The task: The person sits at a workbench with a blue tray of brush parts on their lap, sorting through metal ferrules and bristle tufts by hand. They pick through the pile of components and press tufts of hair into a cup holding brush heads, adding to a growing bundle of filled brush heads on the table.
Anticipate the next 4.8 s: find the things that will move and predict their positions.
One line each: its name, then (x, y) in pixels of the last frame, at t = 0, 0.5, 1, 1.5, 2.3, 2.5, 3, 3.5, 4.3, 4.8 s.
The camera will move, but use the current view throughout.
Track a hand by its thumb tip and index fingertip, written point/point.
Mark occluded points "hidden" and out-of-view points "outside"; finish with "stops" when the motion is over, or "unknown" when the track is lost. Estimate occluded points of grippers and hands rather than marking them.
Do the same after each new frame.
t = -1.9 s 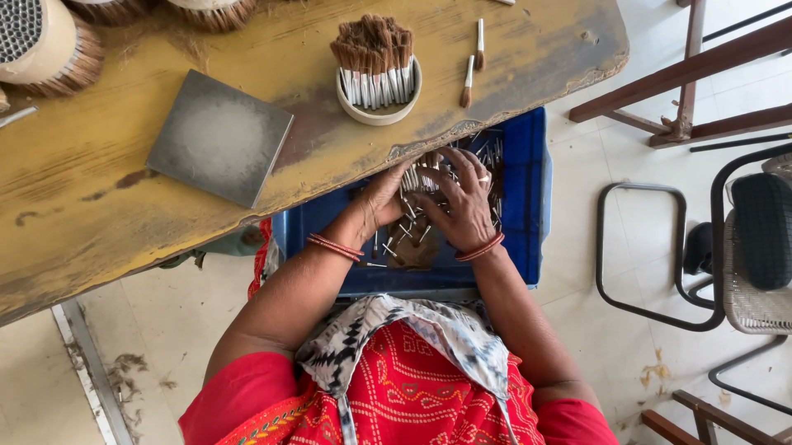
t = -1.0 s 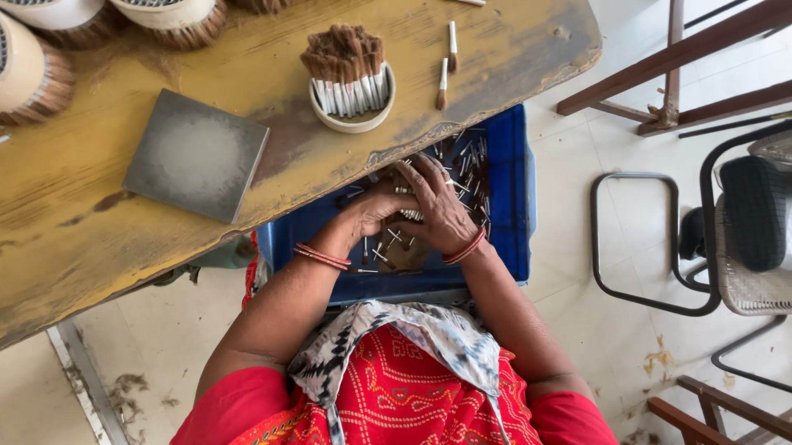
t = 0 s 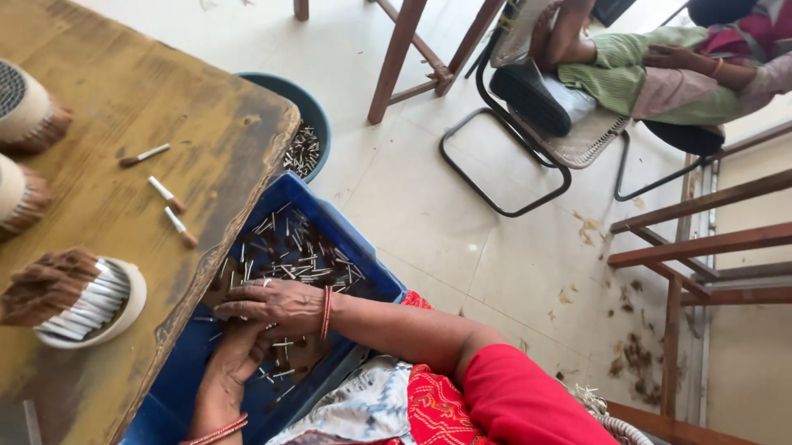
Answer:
bundle of brown brush heads with metal ferrules: (254, 321) (246, 302) (260, 300) (252, 292) (260, 289) (263, 298) (279, 279) (5, 349) hidden hidden
left hand: (267, 308)/(261, 286) (260, 297)/(242, 289) (278, 300)/(253, 274) (256, 288)/(247, 275) (272, 294)/(221, 263) (280, 310)/(209, 257) (279, 336)/(252, 307) (90, 341)/outside (193, 379)/(186, 372) (252, 284)/(240, 273)
right hand: (258, 343)/(220, 295) (267, 317)/(225, 288) (259, 293)/(252, 287) (264, 304)/(256, 295) (257, 319)/(239, 266) (251, 301)/(248, 275) (258, 239)/(262, 259) outside/(10, 312) (224, 300)/(211, 287) (310, 255)/(285, 245)

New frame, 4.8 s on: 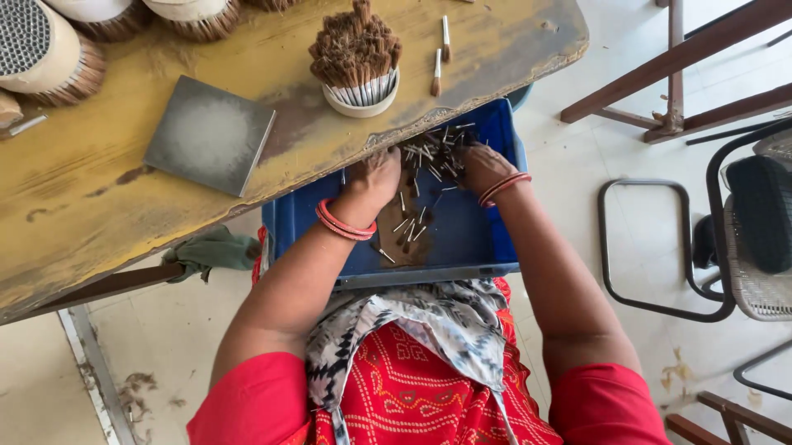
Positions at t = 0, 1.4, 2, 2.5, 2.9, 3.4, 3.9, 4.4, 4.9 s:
left hand: (393, 173)/(390, 157) (383, 162)/(386, 148) (411, 151)/(405, 140) (425, 191)/(422, 158) (414, 155)/(421, 153) (423, 177)/(420, 158) (419, 185)/(424, 166) (415, 182)/(409, 161) (424, 168)/(422, 154)
right hand: (458, 188)/(445, 165) (404, 197)/(398, 156) (409, 175)/(414, 166) (414, 184)/(414, 152) (411, 172)/(408, 160) (427, 165)/(418, 156) (395, 193)/(405, 145) (409, 176)/(401, 163) (430, 163)/(423, 152)

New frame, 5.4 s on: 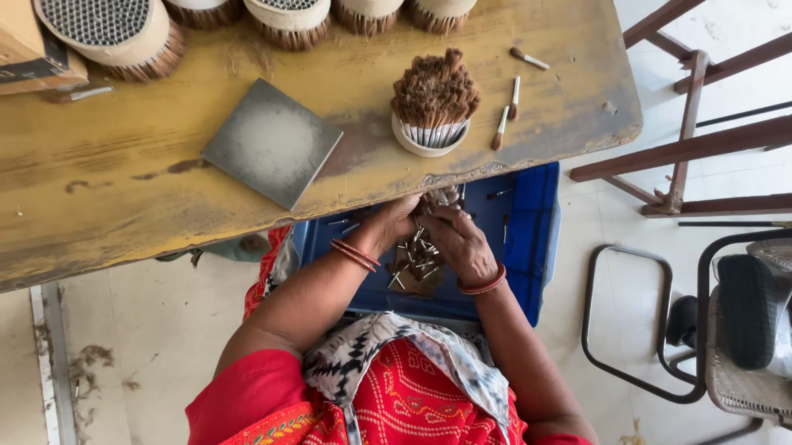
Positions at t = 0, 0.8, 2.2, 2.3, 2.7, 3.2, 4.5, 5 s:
left hand: (436, 174)/(446, 179) (447, 215)/(447, 195) (453, 216)/(461, 195) (449, 223)/(455, 197) (447, 207)/(448, 186) (442, 182)/(448, 181) (433, 210)/(438, 190) (443, 187)/(446, 180)
right hand: (436, 234)/(424, 219) (441, 215)/(440, 198) (423, 229)/(444, 181) (424, 230)/(438, 185) (444, 212)/(442, 197) (453, 215)/(443, 195) (442, 220)/(441, 197) (445, 219)/(448, 200)

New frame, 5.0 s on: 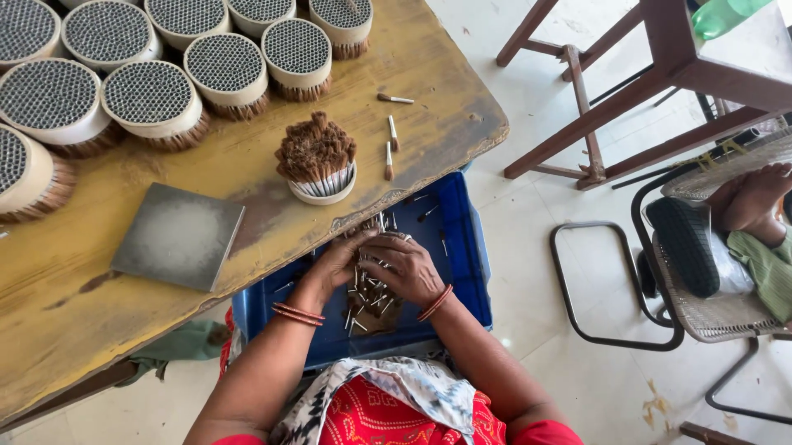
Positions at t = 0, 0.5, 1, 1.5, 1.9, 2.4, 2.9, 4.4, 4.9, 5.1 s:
bundle of brown brush heads with metal ferrules: (369, 245) (367, 239) (381, 248) (384, 249) (362, 253) (366, 248) (365, 244) (371, 260) (368, 254) (371, 262)
left hand: (372, 230)/(375, 223) (380, 251)/(376, 227) (387, 266)/(384, 232) (391, 268)/(389, 208) (366, 239)/(368, 231) (376, 261)/(373, 248) (373, 257)/(372, 241) (388, 256)/(393, 243) (368, 228)/(381, 232) (379, 234)/(388, 229)
right hand: (373, 260)/(369, 243) (378, 251)/(371, 233) (384, 243)/(381, 231) (385, 238)/(382, 234) (376, 255)/(373, 242) (376, 262)/(367, 247) (378, 261)/(367, 248) (366, 282)/(362, 233) (378, 272)/(368, 264) (370, 272)/(369, 254)

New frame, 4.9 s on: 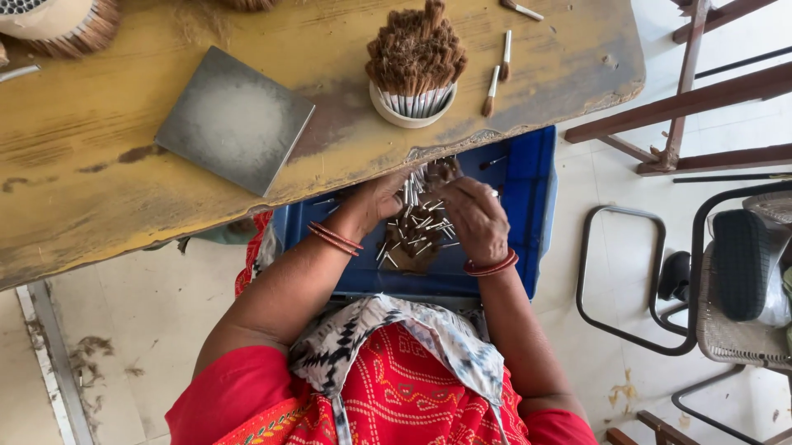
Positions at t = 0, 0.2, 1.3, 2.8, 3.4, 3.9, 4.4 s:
bundle of brown brush heads with metal ferrules: (423, 180) (425, 190) (426, 180) (426, 180) (428, 190) (426, 168) (446, 180)
left hand: (428, 150)/(439, 159) (441, 162)/(451, 158) (429, 152)/(442, 156) (441, 178)/(443, 164) (447, 199)/(456, 177) (435, 178)/(427, 148) (452, 196)/(458, 143)
right hand: (435, 205)/(428, 193) (426, 201)/(431, 181) (442, 188)/(439, 173) (447, 181)/(449, 173) (415, 213)/(427, 156) (430, 199)/(444, 160) (468, 160)/(465, 158)

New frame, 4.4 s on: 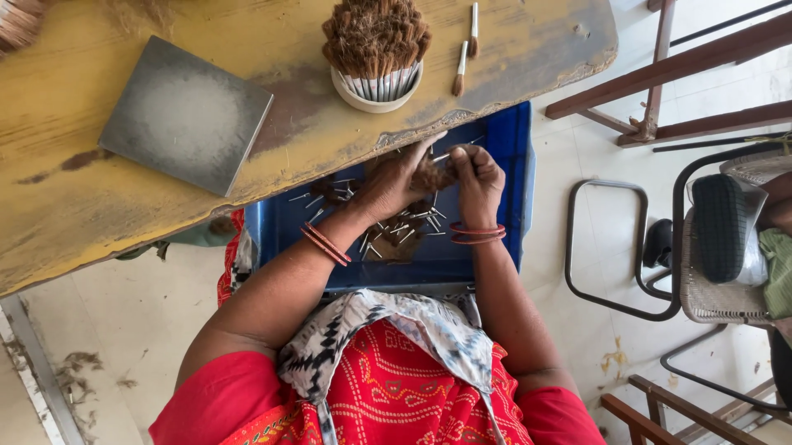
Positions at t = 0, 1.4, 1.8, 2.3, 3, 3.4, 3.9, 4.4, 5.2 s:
bundle of brown brush heads with metal ferrules: (429, 176) (428, 172) (414, 170) (416, 184) (415, 165) (407, 173) (417, 195) (481, 162) (455, 173)
left hand: (436, 191)/(440, 137) (436, 185)/(436, 127) (432, 175)/(432, 147) (426, 194)/(435, 172) (426, 185)/(429, 160) (402, 195)/(419, 176) (411, 223)/(418, 200) (333, 240)/(341, 240) (397, 221)/(405, 197)
right hand: (450, 155)/(448, 152) (437, 165)/(436, 160) (454, 160)/(455, 152) (397, 207)/(415, 146) (433, 171)/(440, 141) (411, 200)/(433, 150) (426, 181)/(425, 174) (494, 134)/(484, 145) (468, 138)/(458, 152)

